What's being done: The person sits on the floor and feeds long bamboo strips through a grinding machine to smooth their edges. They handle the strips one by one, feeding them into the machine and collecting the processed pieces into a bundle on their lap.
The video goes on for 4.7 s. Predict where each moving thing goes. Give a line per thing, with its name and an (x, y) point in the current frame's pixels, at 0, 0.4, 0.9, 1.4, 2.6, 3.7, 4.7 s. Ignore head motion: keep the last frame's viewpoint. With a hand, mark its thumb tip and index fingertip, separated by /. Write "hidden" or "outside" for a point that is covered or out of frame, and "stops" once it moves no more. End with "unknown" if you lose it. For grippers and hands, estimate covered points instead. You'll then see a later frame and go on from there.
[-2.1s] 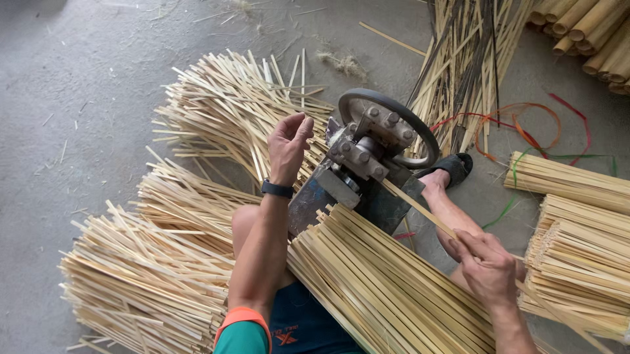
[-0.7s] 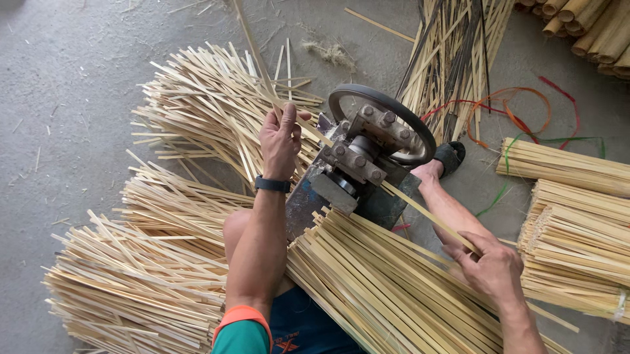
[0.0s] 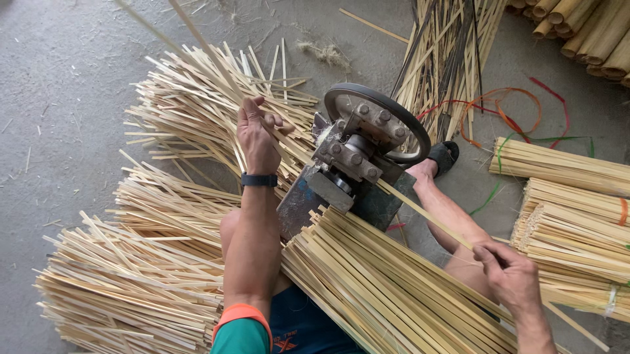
bunch of thin bamboo strips: (228, 79) (257, 72) (239, 74) (263, 77) (263, 78) (264, 71) (236, 71)
long bamboo strip: (487, 259) (429, 216) (200, 70) hidden hidden hidden hidden
long bamboo strip: hidden hidden (488, 257) (424, 213) hidden hidden hidden
left hand: (246, 103)/(264, 101) (276, 100)/(288, 108) (258, 100)/(275, 100) (285, 103)/(291, 109) (284, 103)/(292, 110) (284, 100)/(290, 111) (256, 103)/(270, 98)
right hand: (478, 252)/(477, 247) (449, 249)/(455, 241) (479, 256)/(479, 249) (449, 247)/(449, 236) (436, 265)/(436, 257) (431, 273)/(429, 268) (467, 257)/(463, 250)

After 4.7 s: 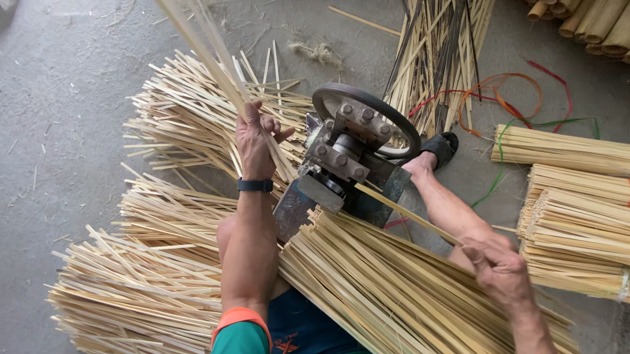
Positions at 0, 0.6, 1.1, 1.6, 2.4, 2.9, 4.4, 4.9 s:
bunch of thin bamboo strips: (224, 79) (245, 82) (225, 82) (241, 87) (224, 85) (244, 89) (211, 86) (234, 83)
long bamboo strip: (463, 245) (382, 178) (176, 63) hidden hidden hidden hidden hidden
long bamboo strip: hidden hidden (496, 252) (382, 180) hidden hidden hidden hidden
long bamboo strip: hidden hidden hidden hidden (469, 235) (244, 86) hidden hidden
long bamboo strip: hidden hidden hidden hidden hidden hidden (491, 253) (264, 104)
left hand: (246, 108)/(261, 103) (272, 106)/(284, 117) (249, 104)/(264, 106) (268, 107)/(277, 117) (252, 106)/(260, 110) (273, 105)/(279, 112) (243, 104)/(252, 114) (272, 106)/(273, 109)
right hand: (466, 251)/(462, 244) (421, 239)/(423, 225) (463, 231)/(463, 230) (419, 238)/(420, 224) (422, 217)/(423, 203) (433, 252)/(432, 246) (437, 229)/(437, 221) (425, 256)/(423, 253)

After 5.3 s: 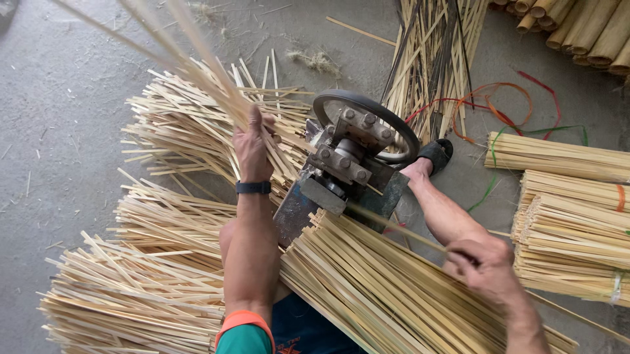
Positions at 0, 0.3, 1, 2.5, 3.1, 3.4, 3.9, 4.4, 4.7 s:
bunch of thin bamboo strips: (219, 84) (220, 86) (247, 85) (246, 83) (234, 89) (245, 88) (226, 86) (237, 88) (249, 85)
long bamboo strip: (482, 269) (489, 256) (212, 77) hidden hidden hidden hidden hidden hidden
long bamboo strip: hidden hidden hidden (458, 249) (401, 196) (266, 111) hidden hidden hidden
long bamboo strip: hidden hidden hidden hidden hidden hidden (461, 271) (467, 259) (498, 260)
left hand: (250, 109)/(256, 110) (257, 111)/(258, 115) (281, 115)/(283, 113) (276, 112)/(276, 115) (276, 119)/(272, 116) (284, 118)/(279, 116) (259, 110)/(262, 109) (274, 114)/(272, 109) (288, 121)/(282, 111)
right hand: (453, 259)/(447, 252) (446, 236)/(445, 224) (403, 259)/(405, 249) (430, 249)/(431, 240) (416, 231)/(419, 216) (409, 253)/(409, 251) (415, 257)/(419, 249) (439, 244)/(443, 239) (442, 232)/(446, 222)

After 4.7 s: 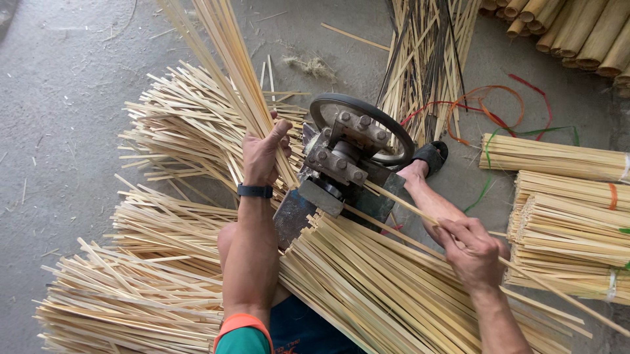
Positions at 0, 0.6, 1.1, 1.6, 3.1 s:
bunch of thin bamboo strips: (244, 88) (244, 89) (223, 90) (231, 88) (236, 92)
long bamboo strip: (492, 256) (258, 114) hidden hidden hidden
long bamboo strip: hidden hidden (470, 263) (487, 254) hidden
left hand: (283, 123)/(277, 114) (281, 120)/(284, 119) (255, 114)/(260, 116) (277, 122)/(267, 114) (274, 119)/(270, 113)
right hand: (438, 230)/(441, 220) (416, 245)/(417, 243) (435, 255)/(433, 248) (447, 236)/(448, 227) (404, 244)/(404, 240)

